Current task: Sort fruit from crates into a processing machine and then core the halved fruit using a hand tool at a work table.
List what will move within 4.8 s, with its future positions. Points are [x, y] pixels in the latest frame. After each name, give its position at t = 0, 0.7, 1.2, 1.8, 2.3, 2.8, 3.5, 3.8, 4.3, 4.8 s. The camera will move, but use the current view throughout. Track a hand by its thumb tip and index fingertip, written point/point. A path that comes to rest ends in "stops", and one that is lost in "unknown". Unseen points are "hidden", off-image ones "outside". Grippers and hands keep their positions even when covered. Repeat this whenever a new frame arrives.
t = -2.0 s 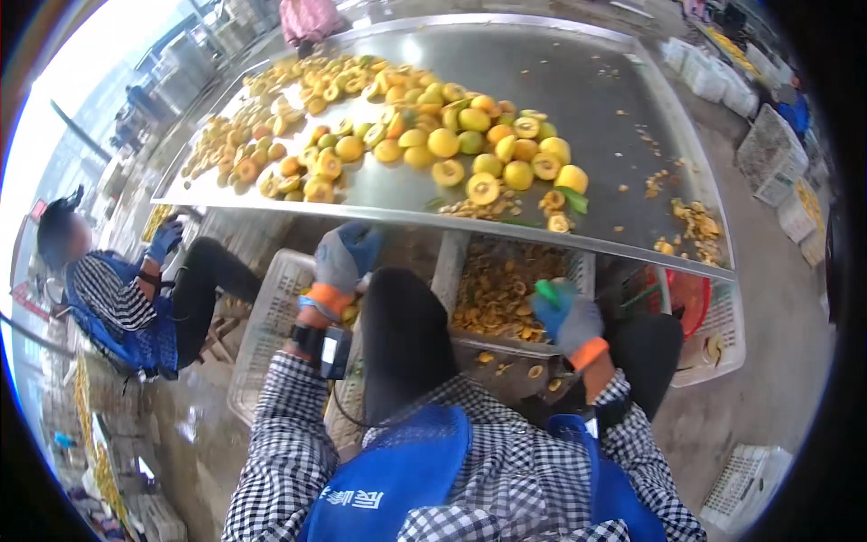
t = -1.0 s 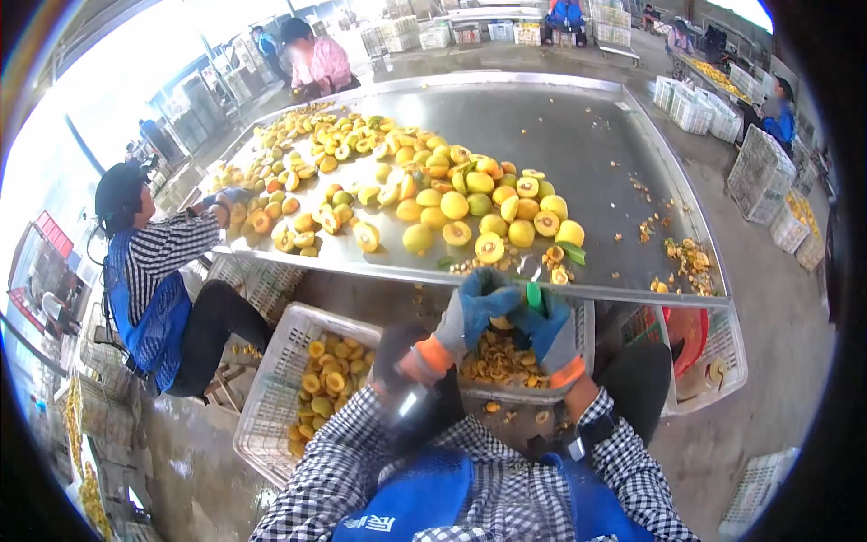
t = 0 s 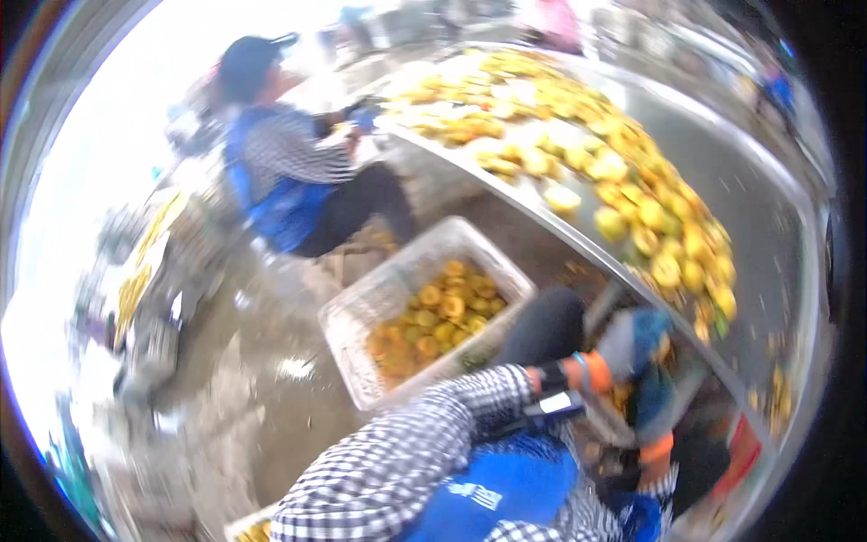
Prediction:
green-handled coring tool: [639, 346] [634, 336] [626, 377] [686, 390] [717, 301] [720, 305] [718, 308] [695, 297] [653, 308] [644, 319]
yellow peach half: [660, 350] [622, 318] [616, 353] [646, 317] [663, 293] [670, 296] [649, 306] [631, 294] [636, 268] [656, 291]
left hand: [662, 333]/[657, 337] [625, 299]/[626, 304] [628, 351]/[623, 347] [691, 347]/[684, 346] [663, 300]/[668, 293] [664, 303]/[670, 300] [664, 285]/[661, 287] [643, 278]/[650, 278] [637, 257]/[647, 259] [654, 296]/[659, 280]
right hand: [622, 388]/[625, 372] [623, 335]/[617, 344] [614, 388]/[622, 374] [681, 393]/[683, 387] [679, 322]/[706, 295] [691, 322]/[706, 309] [693, 323]/[705, 311] [684, 310]/[689, 299] [649, 319]/[653, 313] [642, 325]/[642, 321]

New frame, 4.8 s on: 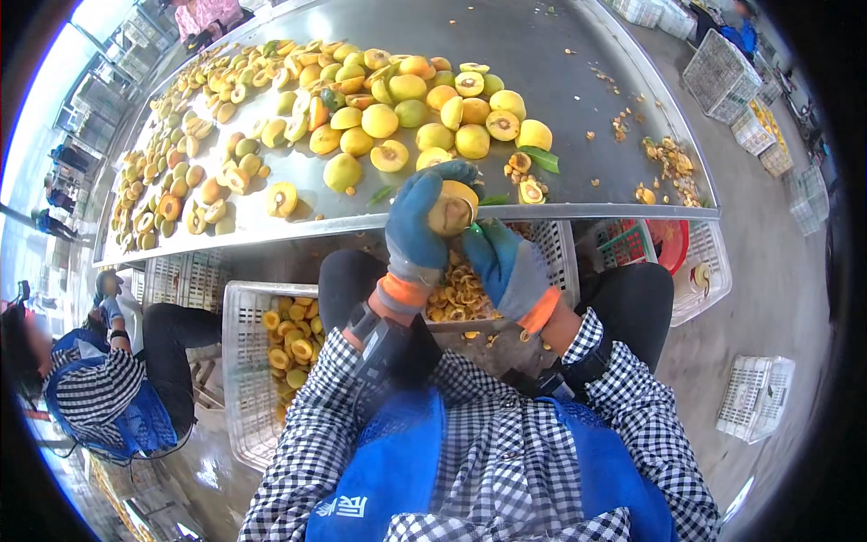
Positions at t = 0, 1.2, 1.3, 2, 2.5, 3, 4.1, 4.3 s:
green-handled coring tool: [471, 226] [477, 275] [481, 282] [507, 316] [517, 303] [513, 283] [454, 250] [455, 246]
yellow peach half: [452, 207] [478, 224] [471, 234] [507, 271] [525, 260] hidden hidden hidden
yellow peach half: [282, 199] [282, 199] [282, 199] [282, 199] [282, 199] [285, 198] [443, 229] [445, 221]
left hand: [463, 198]/[457, 177] [481, 203]/[486, 192] [476, 211]/[485, 207] [526, 258]/[534, 250] [543, 266]/[554, 250] [275, 191]/[263, 160] [440, 204]/[447, 194] [434, 194]/[445, 191]
right hand: [472, 237]/[472, 227] [473, 256]/[458, 267] [471, 266]/[458, 283] [503, 276]/[473, 319] [523, 275]/[492, 324] [505, 296]/[512, 286] [458, 265]/[465, 255] [449, 266]/[449, 262]

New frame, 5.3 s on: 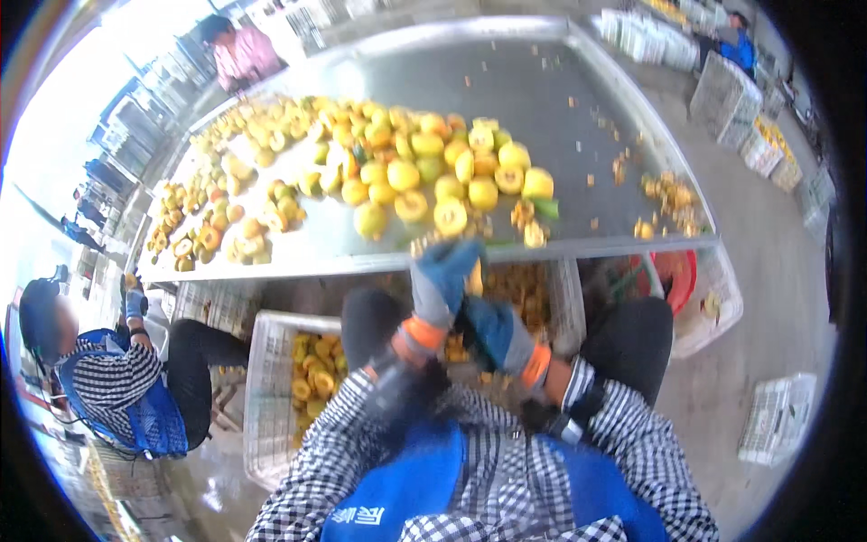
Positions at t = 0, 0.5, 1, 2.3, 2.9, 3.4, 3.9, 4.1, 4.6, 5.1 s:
green-handled coring tool: [470, 304] [489, 327] [519, 304] [475, 293] [491, 339] [534, 325] [521, 301] [520, 313] [514, 306] [470, 283]
yellow peach half: [473, 278] [496, 291] hidden hidden hidden hidden hidden hidden hidden hidden
greenish-yellow peach half: [371, 220] [371, 220] [371, 220] [458, 285] [479, 283] [526, 294] [345, 290] hidden hidden hidden
yellow peach half: [410, 206] [410, 206] [410, 206] [410, 206] [410, 206] [410, 206] [410, 206] [410, 206] [419, 217] [452, 269]
left hand: [468, 251]/[470, 253] [512, 261]/[520, 268] [329, 275]/[313, 263] [475, 274]/[474, 259] [479, 247]/[482, 253] [534, 274]/[529, 275] [350, 278]/[346, 265] [333, 270]/[320, 254] [427, 213]/[427, 207] [444, 230]/[470, 237]
right hand: [468, 307]/[453, 318] [488, 301]/[461, 332] [508, 313]/[519, 304] [474, 303]/[473, 288] [481, 309]/[472, 334] [521, 337]/[517, 346] [522, 310]/[520, 319] [512, 326]/[518, 315] [505, 323]/[506, 303] [471, 294]/[480, 288]

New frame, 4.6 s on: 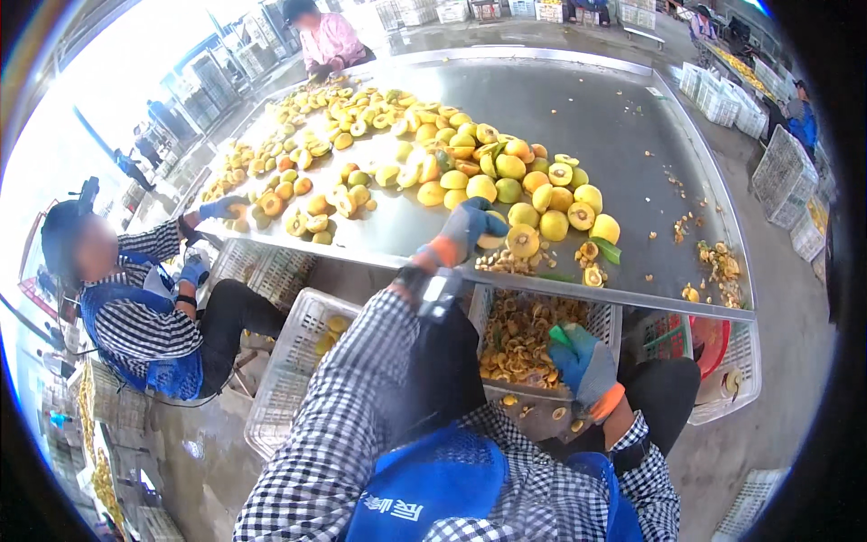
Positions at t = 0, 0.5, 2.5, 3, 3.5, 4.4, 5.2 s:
green-handled coring tool: [559, 335] [528, 304] [552, 341] [556, 332] [557, 304] [536, 319] [529, 321]
yellow peach half: [490, 230] [519, 287] [560, 306] hidden hidden hidden hidden
yellow peach half: [523, 241] [523, 241] [523, 241] [523, 241] [525, 245] [538, 304] [526, 306]
left hand: [497, 227]/[496, 221] [516, 248]/[537, 260] [554, 271]/[563, 265] [407, 243]/[400, 224] [521, 241]/[524, 229] [544, 301]/[545, 281] [529, 306]/[532, 290]
right hand: [547, 349]/[552, 330] [527, 315]/[535, 311] [562, 325]/[544, 356] [552, 339]/[557, 337] [552, 319]/[551, 313] [537, 326]/[541, 323] [529, 329]/[538, 327]

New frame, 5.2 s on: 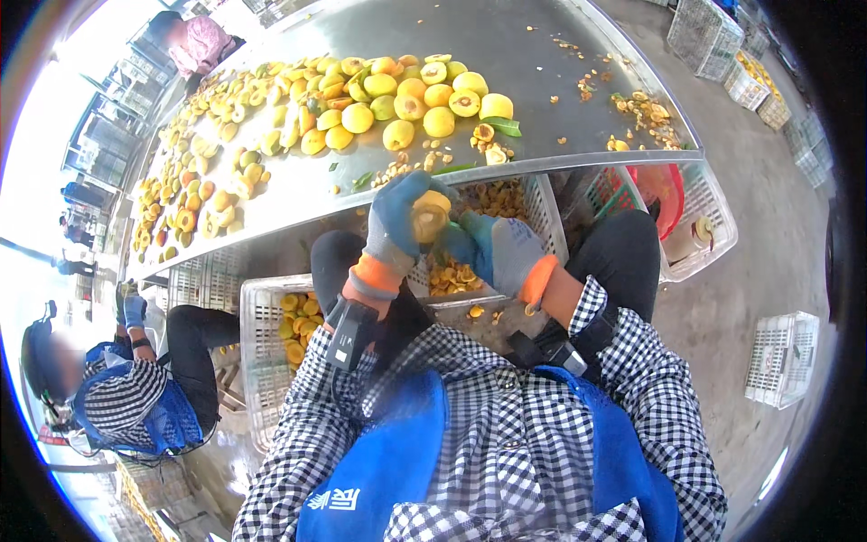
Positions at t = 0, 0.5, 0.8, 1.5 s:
yellow peach half: [431, 215] [436, 213] [438, 205] [421, 197]
left hand: [444, 215]/[440, 198] [441, 202]/[440, 194] [447, 202]/[444, 186] [416, 174]/[438, 163]
right hand: [449, 238]/[464, 234] [445, 253]/[448, 244] [452, 228]/[450, 233] [457, 237]/[460, 220]

